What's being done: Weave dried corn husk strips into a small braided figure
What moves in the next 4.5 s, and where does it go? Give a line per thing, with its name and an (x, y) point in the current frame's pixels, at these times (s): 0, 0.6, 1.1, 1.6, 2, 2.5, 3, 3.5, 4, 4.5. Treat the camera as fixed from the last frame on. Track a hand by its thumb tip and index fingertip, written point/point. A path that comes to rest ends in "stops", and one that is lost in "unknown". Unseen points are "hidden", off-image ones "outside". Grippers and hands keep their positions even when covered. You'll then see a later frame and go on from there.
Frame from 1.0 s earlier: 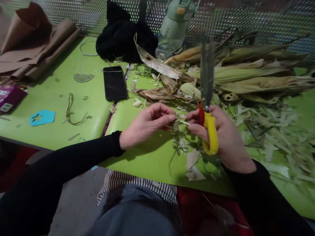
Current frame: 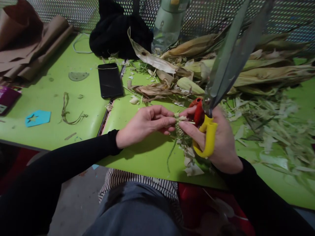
scissors with red and yellow handles: (208, 108) (187, 116) (182, 118) stops
small braided corn husk figure: (179, 128) (172, 128) (177, 133) (181, 136) (179, 137) (180, 138) (179, 139) (180, 137) (174, 134) (173, 137)
left hand: (178, 120)/(173, 119) (171, 115)/(167, 117) (177, 124)/(174, 125) (175, 132)/(177, 130) (177, 129)/(179, 128) (175, 129)/(178, 128) (174, 130)/(172, 129) (175, 133)/(172, 132) (171, 132)/(169, 134) (171, 135)/(168, 139)
right hand: (178, 121)/(186, 115) (182, 126)/(193, 121) (180, 128)/(176, 126) (183, 125)/(185, 127) (181, 128)/(180, 129) (180, 128)/(180, 128) (178, 131)/(179, 131) (175, 135)/(178, 127) (174, 133)/(168, 131) (172, 133)/(171, 131)

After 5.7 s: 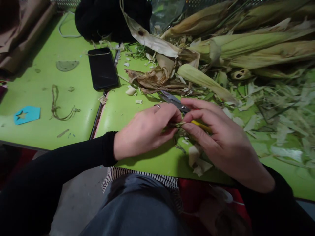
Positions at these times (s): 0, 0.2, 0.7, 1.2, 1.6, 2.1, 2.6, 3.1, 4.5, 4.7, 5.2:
small braided corn husk figure: (181, 130) (182, 129) (179, 122) (178, 120) (179, 117) (178, 115) (179, 120) (178, 119) (179, 116) (182, 117) (186, 124)
left hand: (173, 126)/(175, 123) (173, 120)/(176, 123) (172, 117)/(173, 114) (173, 115)/(170, 115) (179, 106)/(175, 109) (180, 106)/(172, 110) (181, 107)/(173, 112) (175, 114)/(174, 101) (183, 100)/(177, 106) (176, 105)/(185, 97) (179, 111)/(186, 103)
right hand: (184, 121)/(182, 123) (184, 120)/(184, 122) (177, 119)/(180, 116) (180, 116)/(175, 115) (169, 118)/(175, 107) (177, 109)/(179, 102) (181, 107)/(181, 106) (195, 97)/(185, 104) (180, 105)/(184, 103) (183, 105)/(187, 105) (186, 107)/(187, 107)

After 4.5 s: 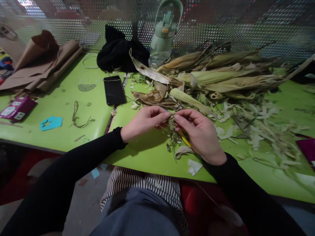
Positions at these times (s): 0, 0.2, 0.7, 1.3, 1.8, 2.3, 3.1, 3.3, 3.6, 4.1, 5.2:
small braided corn husk figure: (172, 125) (174, 125) (177, 129) (178, 130) (180, 131) (176, 131) (172, 130) (172, 131) (171, 129) (172, 123) (174, 122)
left hand: (173, 113)/(170, 118) (169, 116)/(174, 111) (171, 120)/(175, 115) (176, 120)/(171, 120) (183, 124)/(173, 125) (181, 125)/(170, 126) (175, 118)/(168, 122) (174, 119)/(169, 123) (178, 118)/(168, 122) (174, 119)/(166, 122) (174, 119)/(169, 114)
right hand: (172, 116)/(175, 115) (174, 116)/(177, 116) (176, 117)/(177, 118) (179, 117)/(181, 118) (181, 118)/(181, 118) (177, 121)/(179, 120) (176, 121)/(175, 121) (175, 122)/(175, 124) (173, 119)/(174, 122) (167, 128)/(169, 110) (176, 117)/(178, 118)

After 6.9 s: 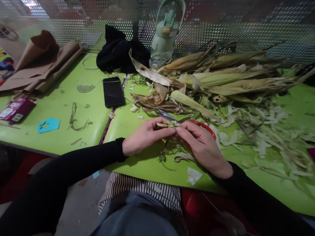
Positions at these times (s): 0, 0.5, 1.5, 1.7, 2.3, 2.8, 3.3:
small braided corn husk figure: (172, 128) (172, 129) (174, 131) (173, 132) (175, 134) (174, 135) (173, 127)
left hand: (181, 128)/(171, 128) (184, 133)/(172, 129) (174, 124)/(168, 131) (175, 124)/(169, 131) (174, 129)/(169, 134) (174, 130)/(173, 126) (177, 128)/(172, 127)
right hand: (174, 126)/(182, 138) (175, 131)/(182, 145) (179, 129)/(187, 140) (177, 129)/(185, 141) (176, 129)/(177, 125) (174, 127)/(178, 127) (192, 136)/(194, 130)

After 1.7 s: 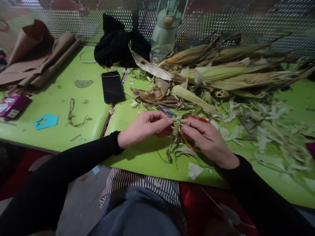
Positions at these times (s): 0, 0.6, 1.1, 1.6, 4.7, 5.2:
scissors with red and yellow handles: (177, 118) (177, 118) (177, 118) (179, 120) hidden (229, 147)
small braided corn husk figure: (176, 128) (177, 130) (177, 131) (176, 123) (181, 131) (178, 134)
left hand: (177, 120)/(171, 127) (176, 124)/(171, 129) (177, 126)/(175, 122) (179, 124)/(174, 122) (181, 136)/(178, 126) (182, 133)/(174, 128)
right hand: (179, 125)/(188, 137) (179, 125)/(179, 121) (176, 123)/(180, 122) (194, 132)/(196, 126) unknown

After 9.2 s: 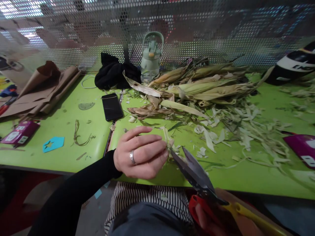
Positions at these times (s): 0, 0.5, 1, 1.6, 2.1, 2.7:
scissors with red and yellow handles: hidden hidden (216, 164) (201, 163) (203, 164) (199, 160)
left hand: (163, 155)/(166, 156) (164, 156)/(164, 164) (163, 137)/(155, 135) (166, 145)/(158, 140) (166, 145)/(160, 141) (167, 143)/(161, 141)

